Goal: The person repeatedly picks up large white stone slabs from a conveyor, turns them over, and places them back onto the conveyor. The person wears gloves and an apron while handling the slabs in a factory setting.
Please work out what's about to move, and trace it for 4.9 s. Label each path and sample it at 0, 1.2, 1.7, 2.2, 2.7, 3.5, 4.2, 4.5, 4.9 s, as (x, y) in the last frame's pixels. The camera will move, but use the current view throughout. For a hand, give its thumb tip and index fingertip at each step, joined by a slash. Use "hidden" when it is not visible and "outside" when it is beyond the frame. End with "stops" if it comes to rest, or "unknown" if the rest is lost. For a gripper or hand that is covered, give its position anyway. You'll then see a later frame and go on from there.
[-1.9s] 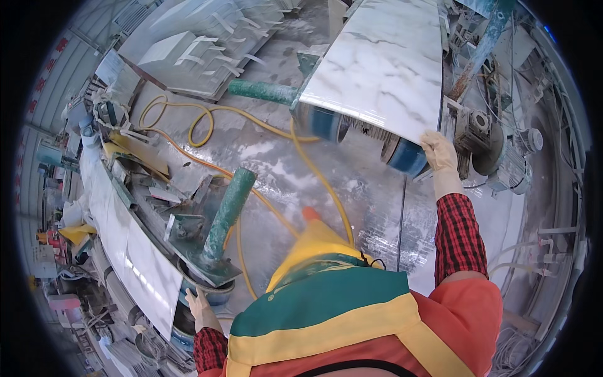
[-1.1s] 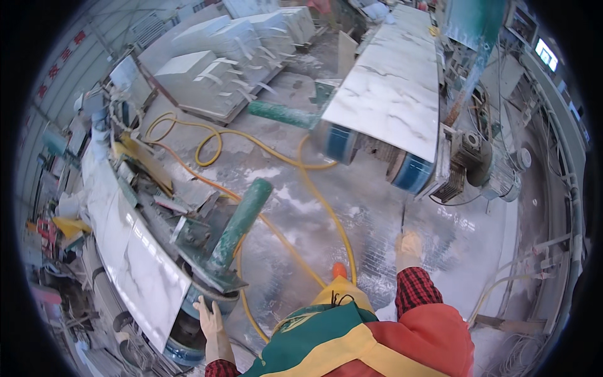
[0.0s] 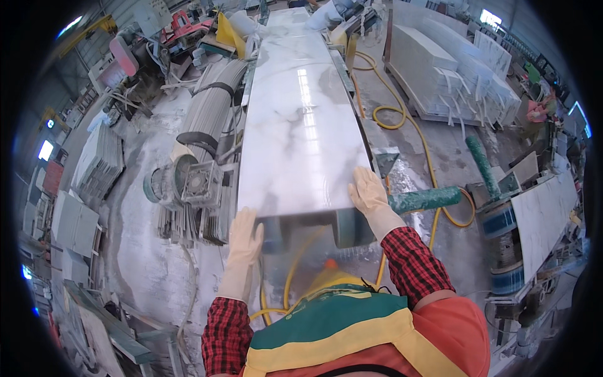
white marble slab with dark grey veins: (303, 165) (296, 161) (296, 162) (295, 165) (297, 167) (293, 177) (290, 181) (297, 180) (301, 177)
left hand: (260, 228)/(252, 210) (268, 192)/(262, 175) (269, 190)/(263, 177) (267, 219)/(264, 199) (263, 221)/(262, 202) (249, 260)/(252, 243) (233, 260)/(234, 243) (254, 226)/(249, 205) (257, 199)/(250, 181)
right hand: (352, 186)/(357, 170) (339, 139)/(349, 123) (355, 190)/(367, 174) (363, 216)/(372, 201) (363, 223)/(372, 207) (362, 211)/(371, 193) (363, 215)/(373, 196) (364, 217)/(374, 199) (338, 216)/(343, 195)

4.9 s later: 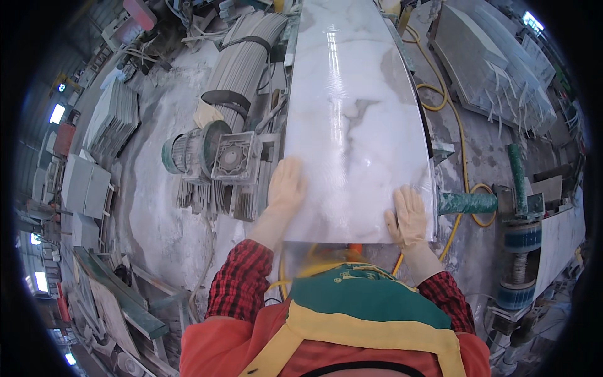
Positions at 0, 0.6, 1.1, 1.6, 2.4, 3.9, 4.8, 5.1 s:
white marble slab with dark grey veins: (360, 165) (358, 168) (357, 166) (360, 171) (364, 179) (372, 181) (520, 265) (503, 270)
left hand: (303, 180)/(298, 159) (301, 158)/(296, 137) (300, 114)/(294, 96) (299, 190)/(289, 170) (308, 240)/(309, 217) (340, 92)/(318, 94) (507, 204)/(494, 204) (509, 219)/(493, 215)
right hand: (390, 213)/(400, 191) (390, 220)/(399, 199) (387, 223)/(397, 203) (386, 225)/(396, 207) (383, 223)/(393, 207) (381, 244)/(376, 236) (532, 303)/(530, 304) (507, 306)/(504, 308)

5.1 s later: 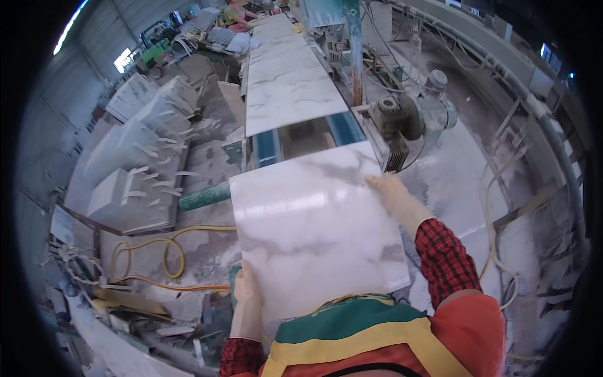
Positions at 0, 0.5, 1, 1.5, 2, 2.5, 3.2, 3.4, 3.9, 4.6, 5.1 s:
white marble slab with dark grey veins: (316, 231) (292, 171) (293, 155) (289, 152) (286, 150) (287, 148) (281, 134) (281, 131) (285, 119) (283, 114) (296, 141)
left hand: (246, 257)/(251, 267) (250, 216)/(254, 227) (250, 198)/(251, 211) (251, 194)/(253, 206) (255, 188)/(255, 201) (254, 185)/(255, 199) (252, 176)/(246, 175) (278, 165)/(270, 151) (285, 160)/(278, 147) (277, 167)/(267, 154) (262, 218)/(271, 216)
right hand: (368, 188)/(372, 182) (384, 185)/(373, 169) (385, 195)/(397, 206) (383, 189)/(392, 199) (383, 187)/(395, 199) (383, 186)/(395, 197) (377, 174)/(389, 166) (353, 166)/(355, 146) (327, 137)/(331, 120) (323, 124)/(328, 106) (312, 129)/(318, 116)

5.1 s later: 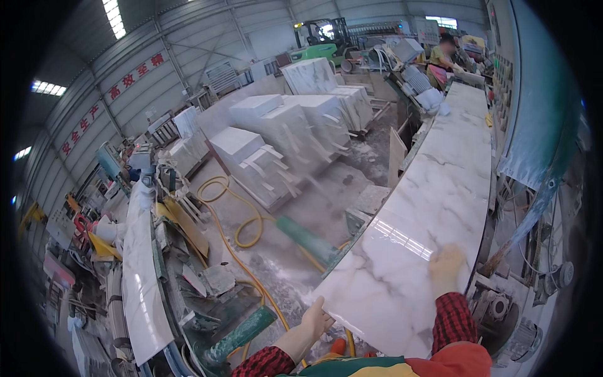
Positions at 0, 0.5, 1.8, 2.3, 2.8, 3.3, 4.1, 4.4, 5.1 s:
white marble slab with dark grey veins: (396, 283) (393, 289) (392, 296) (389, 293) (391, 285) (389, 269) stops
white marble slab with a curved tan vein: (146, 316) (146, 316) (146, 316) (146, 316) (146, 316) (146, 316) (165, 343) stops
left hand: (322, 299)/(331, 300) (321, 292)/(336, 296) (298, 333)/(302, 334) outside outside outside outside (160, 369)/(146, 360) (153, 362)/(146, 352)
right hand: (434, 255)/(449, 245) (327, 306)/(327, 291) (368, 333)/(370, 312) (368, 310)/(358, 292) (384, 298)/(371, 276) (287, 334)/(279, 320) (173, 344)/(166, 332) (174, 345)/(166, 333) (171, 329)/(169, 319)

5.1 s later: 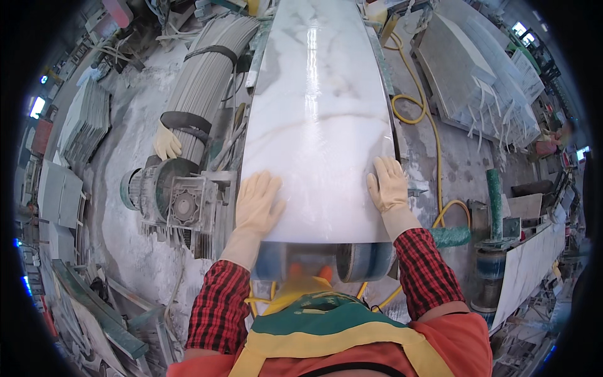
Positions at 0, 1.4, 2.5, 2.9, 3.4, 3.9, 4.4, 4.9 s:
white marble slab with a curved tan vein: (318, 174) (323, 172) (327, 183) (331, 184) (328, 187) (329, 191) (328, 192) (327, 198)
left hand: (281, 202)/(277, 179) (271, 207)/(270, 187) (271, 208)/(269, 190) (269, 210)/(267, 192) (267, 214)/(267, 197) (270, 218)/(268, 202) (270, 221)/(269, 205) (269, 225)/(268, 209)
right hand: (372, 176)/(379, 161) (366, 189)/(375, 174) (374, 256)/(381, 244) (374, 262)/(382, 250) (372, 268)/(384, 254) (371, 272)/(384, 257) (368, 272)/(383, 254) (367, 278)/(383, 259)

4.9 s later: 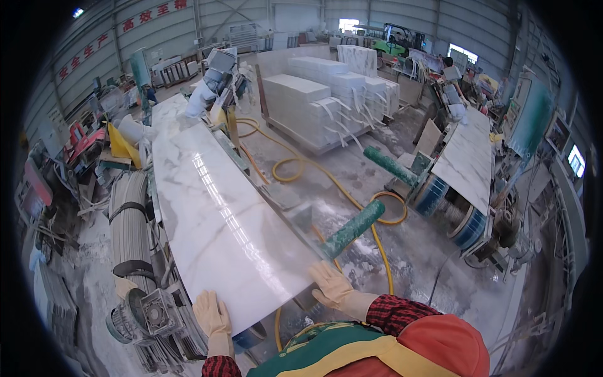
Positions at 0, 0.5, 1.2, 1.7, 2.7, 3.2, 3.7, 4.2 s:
white marble slab with a curved tan vein: (243, 261) (247, 261) (243, 269) (244, 273) (245, 275) (248, 276) (252, 277) (251, 281)
left hand: (222, 305)/(213, 294) (221, 307)/(212, 295) (227, 312)/(217, 299) (230, 314)/(219, 302) (231, 319)/(216, 307) (226, 318)/(212, 307) (211, 297)/(199, 284) (192, 267)/(182, 255)
right hand: (316, 293)/(311, 270) (319, 293)/(314, 276) (297, 270)/(297, 249) (266, 231)/(266, 216) (274, 239)/(275, 222) (311, 280)/(308, 260) (315, 284)/(311, 264) (318, 290)/(313, 270)

